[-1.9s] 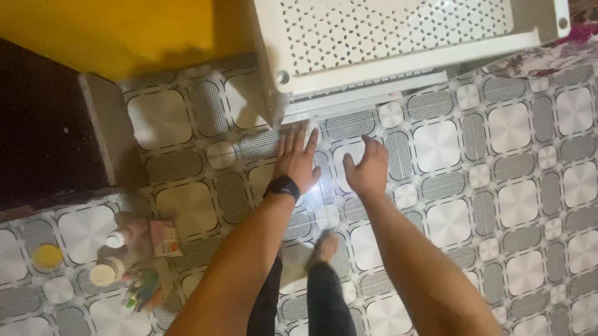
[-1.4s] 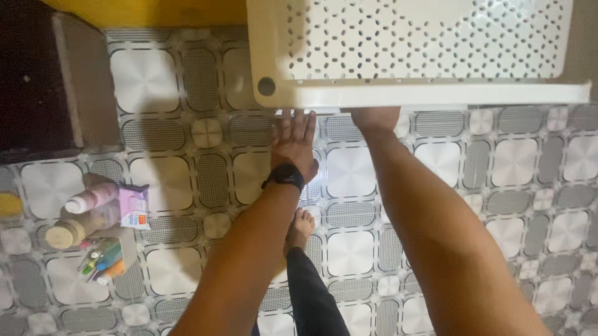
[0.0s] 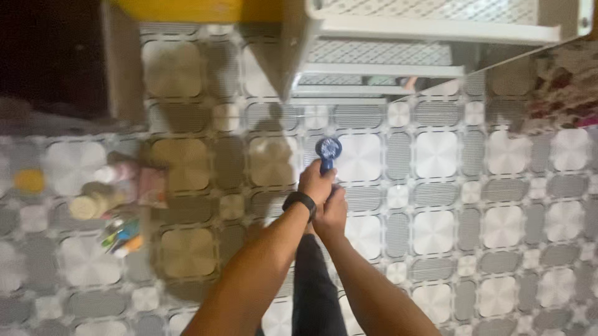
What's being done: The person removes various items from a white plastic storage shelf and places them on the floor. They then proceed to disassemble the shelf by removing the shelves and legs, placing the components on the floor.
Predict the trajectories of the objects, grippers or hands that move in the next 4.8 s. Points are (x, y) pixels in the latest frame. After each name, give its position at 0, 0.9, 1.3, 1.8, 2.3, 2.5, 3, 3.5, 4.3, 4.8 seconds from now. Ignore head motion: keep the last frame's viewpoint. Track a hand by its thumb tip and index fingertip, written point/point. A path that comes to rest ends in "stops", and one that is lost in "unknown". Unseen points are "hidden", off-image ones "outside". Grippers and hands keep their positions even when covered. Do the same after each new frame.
dark blue handheld fan: (328, 154) (217, 240) (196, 218) (202, 173) (136, 168) stops
small mint green fan: hidden (382, 56) (382, 56) (382, 56) (382, 56) (382, 56) (382, 56) (382, 56) (396, 79) (404, 93)
left hand: (335, 170)/(328, 166) (219, 261)/(219, 247) (172, 268)/(146, 247) (183, 219)/(156, 197) (210, 211)/(190, 184) (212, 214)/(196, 185) (265, 209)/(254, 170) (319, 162)/(321, 132) (322, 149)/(327, 119) (327, 151)/(326, 118)
right hand: (317, 195)/(329, 187) (216, 275)/(217, 260) (191, 247)/(199, 236) (200, 191)/(207, 188) (231, 191)/(237, 176) (252, 198)/(269, 180) (315, 195)/(337, 177) (369, 151)/(384, 136) (372, 92)/(383, 79) (390, 99)/(387, 100)

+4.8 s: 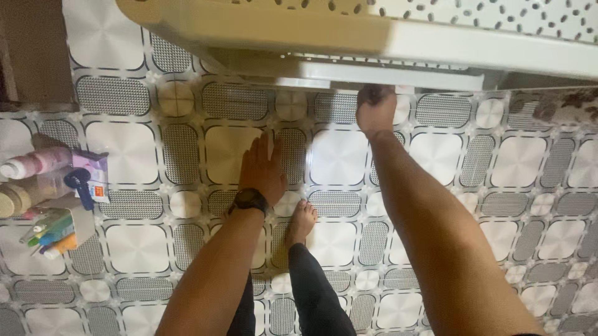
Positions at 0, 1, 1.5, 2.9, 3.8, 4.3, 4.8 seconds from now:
small mint green fan: (374, 94) (251, 187) (143, 231) (166, 210) (113, 228) stops
left hand: (284, 176)/(277, 135) (252, 200)/(259, 180) (139, 246)/(140, 237) (141, 284)/(124, 267) (148, 271)/(123, 239) (198, 245)/(175, 205) (261, 149)/(270, 100)
right hand: (366, 94)/(362, 94) (278, 197)/(272, 192) (163, 255)/(166, 232) (153, 244)/(154, 230) (196, 234)/(215, 206) (260, 208)/(288, 183) (332, 148)/(360, 123)

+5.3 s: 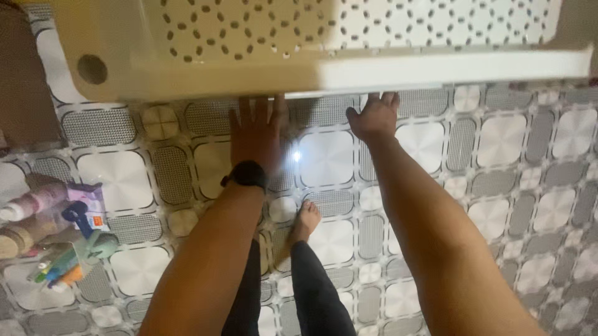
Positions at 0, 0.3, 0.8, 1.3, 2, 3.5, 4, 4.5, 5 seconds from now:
small peach pink fan: hidden hidden hidden (328, 143) (206, 287) (134, 279) (153, 255) (135, 266) (135, 266)
left hand: (280, 135)/(277, 92) (278, 138)/(275, 107) (278, 135)/(274, 88) (281, 153)/(273, 100) (228, 254)/(227, 242) (133, 322)/(116, 302) (146, 317)/(133, 298) (144, 313)/(127, 295) outside
right hand: (347, 108)/(376, 82) (356, 92)/(361, 84) (355, 113)/(358, 105) (340, 170)/(341, 145) (236, 282)/(228, 265) (152, 296)/(160, 278) (164, 274)/(172, 257) (162, 282)/(172, 256) outside

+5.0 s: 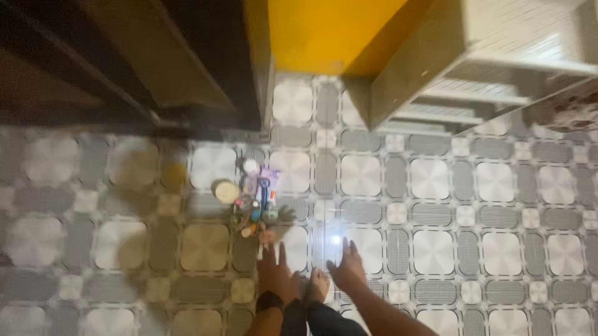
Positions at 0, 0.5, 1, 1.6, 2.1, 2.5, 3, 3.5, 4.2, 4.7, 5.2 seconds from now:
white plastic storage shelf: (486, 65) (486, 65) (486, 65) (486, 65) (486, 65) (462, 118) (458, 119) (462, 149) (459, 148) (424, 127) (451, 123)
left hand: (299, 268)/(280, 239) (387, 318)/(380, 260) (483, 308)/(472, 256) (536, 210)/(521, 164) (511, 151)/(485, 124) (476, 136)/(456, 129) (475, 138)/(454, 139) (455, 153)/(437, 150) (510, 202)/(499, 196) (530, 205)/(518, 208) (515, 218)/(514, 225)
right hand: (327, 260)/(348, 234) (431, 309)/(472, 285) outside outside outside outside outside outside outside/(592, 252) outside outside/(592, 230)

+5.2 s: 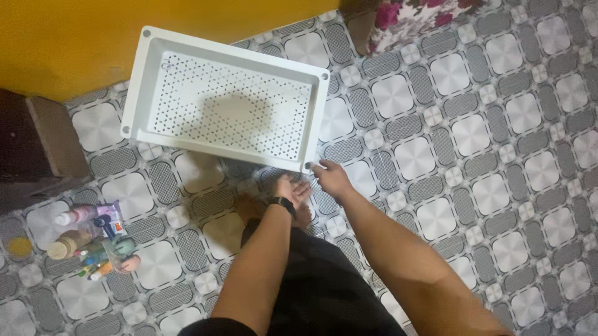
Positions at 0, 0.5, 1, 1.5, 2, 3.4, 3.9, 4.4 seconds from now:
white plastic storage shelf: (229, 103) (210, 106) (209, 106) (205, 103) (213, 106) (181, 98) (178, 103) (179, 105)
left hand: (287, 175)/(297, 177) (292, 174)/(308, 168) (295, 165)/(304, 162) (262, 174)/(282, 164) (261, 176)/(245, 168) (221, 200)/(242, 198) (187, 199)/(226, 173) (188, 193)/(223, 164)
right hand: (313, 168)/(320, 164) (290, 163)/(307, 172) (290, 164)/(304, 171) (287, 165)/(302, 171) (282, 181)/(285, 193) (242, 172)/(258, 188) (247, 174)/(263, 184) (255, 181)/(263, 190)

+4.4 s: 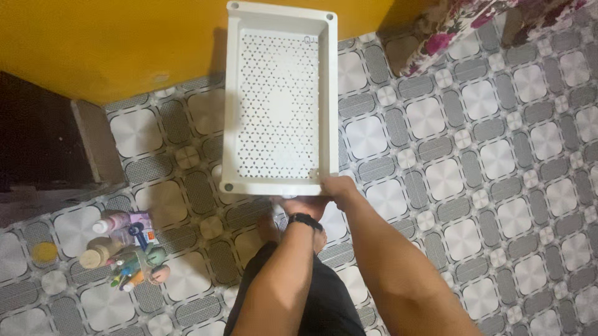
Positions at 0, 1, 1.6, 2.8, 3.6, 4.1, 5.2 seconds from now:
white plastic storage shelf: (279, 103) (287, 91) (289, 92) (303, 121) (321, 119) (350, 139) (345, 134)
left hand: (270, 187)/(301, 162) (243, 189)/(241, 186) (240, 181)/(237, 168) (319, 213)/(316, 204) (234, 150)/(232, 157) (294, 213)/(301, 214) (299, 205)/(303, 209)
right hand: (322, 180)/(325, 190) (327, 163)/(329, 176) (333, 165)/(333, 177) (370, 167)/(397, 168) (400, 166)/(393, 168) (318, 198)/(314, 205) (305, 203)/(301, 208)

